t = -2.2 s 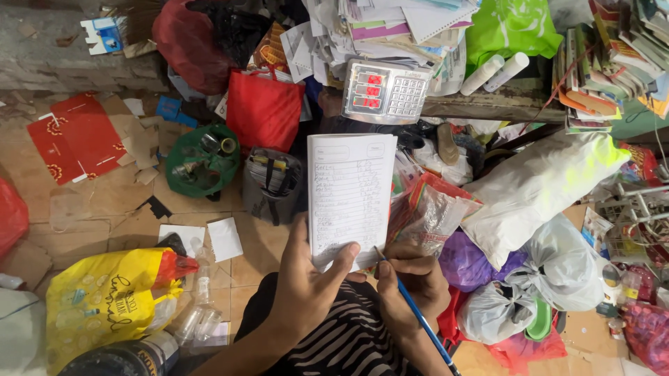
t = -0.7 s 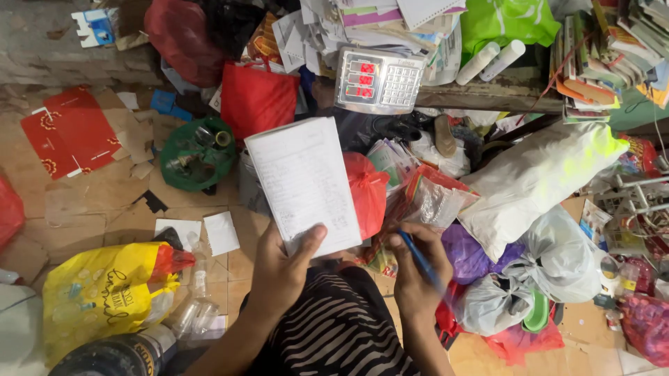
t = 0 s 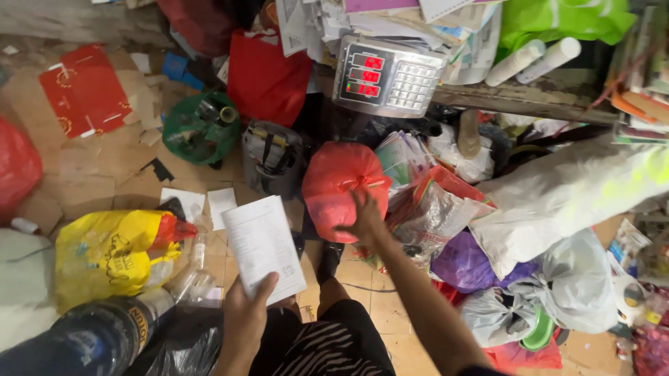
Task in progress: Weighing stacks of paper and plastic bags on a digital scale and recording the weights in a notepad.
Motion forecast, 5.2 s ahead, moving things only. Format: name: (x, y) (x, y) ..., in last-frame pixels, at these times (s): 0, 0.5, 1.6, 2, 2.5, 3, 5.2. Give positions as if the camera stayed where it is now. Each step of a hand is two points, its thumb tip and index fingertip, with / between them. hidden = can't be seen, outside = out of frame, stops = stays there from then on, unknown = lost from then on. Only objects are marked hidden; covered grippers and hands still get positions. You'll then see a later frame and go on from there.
white handwritten notepad: (263, 251) (226, 292) (325, 241) (363, 247) (425, 273) (427, 271) hidden
knotted red plastic bag: (345, 191) (343, 186) (400, 292) (423, 308) (430, 309) (419, 302) (383, 278)
clear plastic bag with red rim: (431, 217) (431, 217) (431, 217) (431, 217) (431, 217) (431, 217) (418, 186)
left hand: (273, 276)/(272, 270) (243, 311)/(240, 305) (322, 266)/(322, 259) (362, 272)/(358, 264) (426, 299)/(418, 292) (433, 292)/(424, 288) unknown
right hand: (334, 232)/(347, 188) (349, 193)/(347, 185) (386, 320)/(392, 320) (408, 325)/(413, 327) (426, 333)/(423, 333) (426, 324)/(422, 325) (460, 175)/(460, 170)

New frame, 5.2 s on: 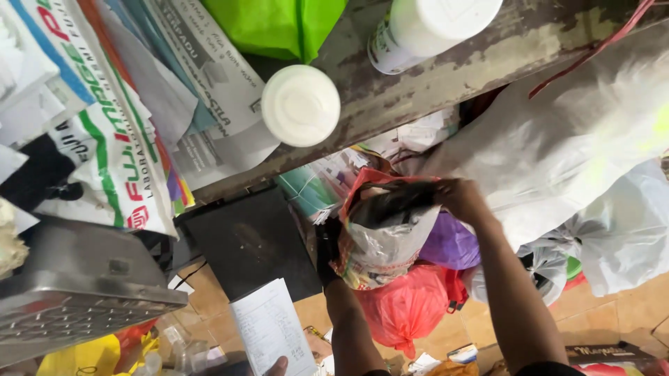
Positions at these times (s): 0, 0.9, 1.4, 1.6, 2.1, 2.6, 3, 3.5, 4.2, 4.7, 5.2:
white handwritten notepad: hidden hidden (259, 373) outside outside outside outside outside outside outside outside
shoe with tan sole: hidden (428, 167) (419, 222) stops
clear plastic bag with red rim: (385, 230) (373, 248) (389, 261) (385, 259) (413, 287) stops
right hand: (440, 190)/(440, 179) (430, 185)/(448, 164) (359, 240)/(360, 225) (350, 232)/(365, 228) (413, 283)/(414, 273) outside outside outside outside outside (26, 79)/outside

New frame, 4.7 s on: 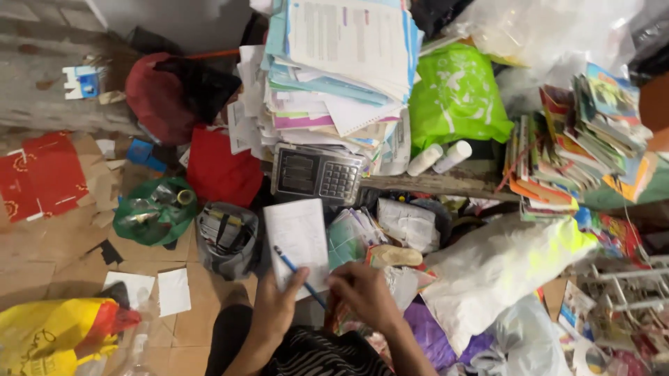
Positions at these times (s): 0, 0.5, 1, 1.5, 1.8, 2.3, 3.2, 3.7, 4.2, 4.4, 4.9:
white handwritten notepad: (299, 249) (204, 229) (151, 223) (182, 223) (182, 219) (174, 236) (163, 245) (128, 280) (132, 285) (140, 279) (160, 268)
blue pencil: (300, 277) (219, 255) (167, 247) (189, 253) (188, 251) (179, 266) (172, 276) (147, 307) (149, 313) (156, 307) (171, 298)
stack of text pages and blue folders: (343, 50) (343, 50) (351, 58) (310, 116) (318, 239) (315, 263) (230, 248) stops
stack of table printouts and blue sheets: hidden hidden hidden (211, 2) (211, 2) (211, 2) (211, 2) (300, 43) (297, 58) (293, 61) (299, 74)
left hand: (301, 271)/(299, 264) (215, 245)/(221, 241) (163, 238)/(168, 236) (180, 241)/(191, 234) (181, 240)/(188, 229) (176, 258)/(180, 247) (167, 266)/(174, 254) (138, 299)/(139, 286) (139, 304)/(142, 294) (147, 298)/(153, 289) (165, 289)/(173, 279)
right hand: (333, 282)/(334, 278) (408, 117)/(433, 112) (394, 78)/(418, 84) (376, 156)/(393, 140) (371, 265)/(382, 250) (330, 278)/(348, 271) (392, 157)/(394, 152) (375, 64)/(395, 68) (369, 80)/(406, 68) (375, 86)/(397, 80) (379, 99)/(409, 89)

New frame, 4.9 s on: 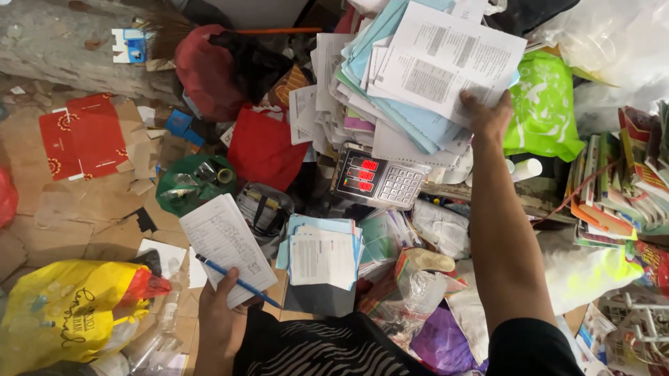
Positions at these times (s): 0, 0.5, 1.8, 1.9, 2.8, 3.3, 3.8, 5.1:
white handwritten notepad: (228, 250) (230, 246) (242, 246) (241, 245) (249, 240) (236, 256) (249, 257) (220, 308)
blue pencil: (238, 281) (240, 278) (250, 279) (250, 278) (256, 274) (244, 290) (255, 292) (221, 345)
stack of table printouts and blue sheets: (439, 71) (433, 62) (334, 237) stops
printed sheet with two dark photos: hidden hidden (415, 112) (415, 112) (344, 236) (332, 247) stops
small blank white sheet: hidden hidden (359, 291) (359, 291) (359, 291) (359, 291) (359, 291) (378, 284)
left hand: (235, 272)/(239, 261) (235, 269)/(241, 259) (244, 266)/(250, 255) (245, 267)/(250, 255) (252, 264)/(256, 252) (243, 279)/(244, 265) (253, 281)/(253, 265) (206, 351)/(203, 333)
right hand: (463, 95)/(495, 86) (455, 91)/(499, 76) (420, 235)/(418, 235) (441, 212)/(436, 212) (382, 257)/(378, 256) (381, 281)/(385, 280) (378, 323)/(381, 327) (375, 308)/(374, 310)

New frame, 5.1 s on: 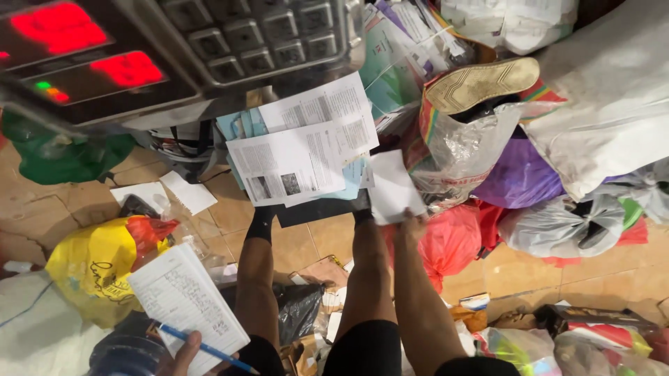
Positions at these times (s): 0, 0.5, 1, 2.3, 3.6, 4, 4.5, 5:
white handwritten notepad: (188, 308) (189, 314) (105, 341) outside outside outside outside outside
blue pencil: (206, 348) (207, 353) (136, 373) outside outside outside outside outside
small blank white sheet: (395, 187) (361, 209) (259, 275) (259, 275) hidden hidden hidden hidden
white sheets with pencil sketch: hidden hidden hidden outside (324, 170) stops
left hand: (181, 373)/(182, 341) (197, 345)/(193, 316) outside/(131, 337) outside outside outside outside outside
right hand: (406, 207)/(406, 210) (401, 202)/(412, 197) outside (252, 28)/(256, 35) (387, 206)/(392, 214) (400, 182)/(397, 189) outside unknown

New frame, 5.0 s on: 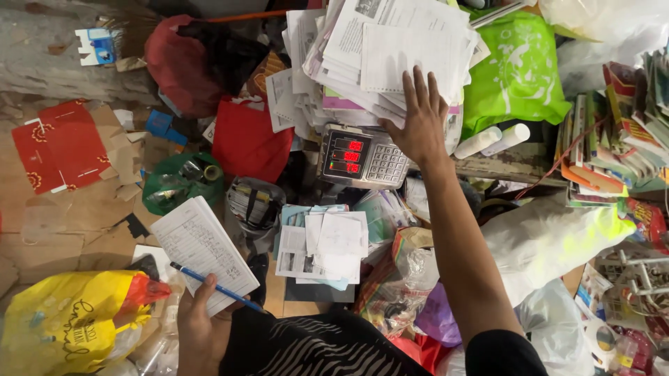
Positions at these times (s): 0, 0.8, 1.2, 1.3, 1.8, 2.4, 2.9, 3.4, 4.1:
white handwritten notepad: (205, 256) (206, 260) (197, 268) (196, 267) (192, 285) (194, 271) (214, 254) (245, 246) (251, 246)
blue pencil: (219, 288) (220, 293) (213, 300) (212, 299) (209, 314) (215, 300) (230, 286) (254, 277) (261, 277)
printed sheet with one corner photo: (382, 29) (382, 29) (389, 27) (389, 28) (376, 27) outside (543, 13) (420, 239) (333, 234)
left hand: (210, 277)/(216, 264) (212, 283)/(218, 269) (203, 291)/(208, 276) (203, 291)/(208, 276) (201, 306)/(206, 293) (204, 291)/(209, 279) (222, 277)/(225, 263) (248, 266)/(254, 256) (258, 267)/(257, 255)
right hand: (387, 117)/(411, 73) (373, 96)/(384, 64) (374, 82)/(386, 54) (376, 80)/(384, 59) (407, 27)/outside outside (598, 20)/(598, 13) (443, 266)/(443, 254) (378, 280)/(376, 281)

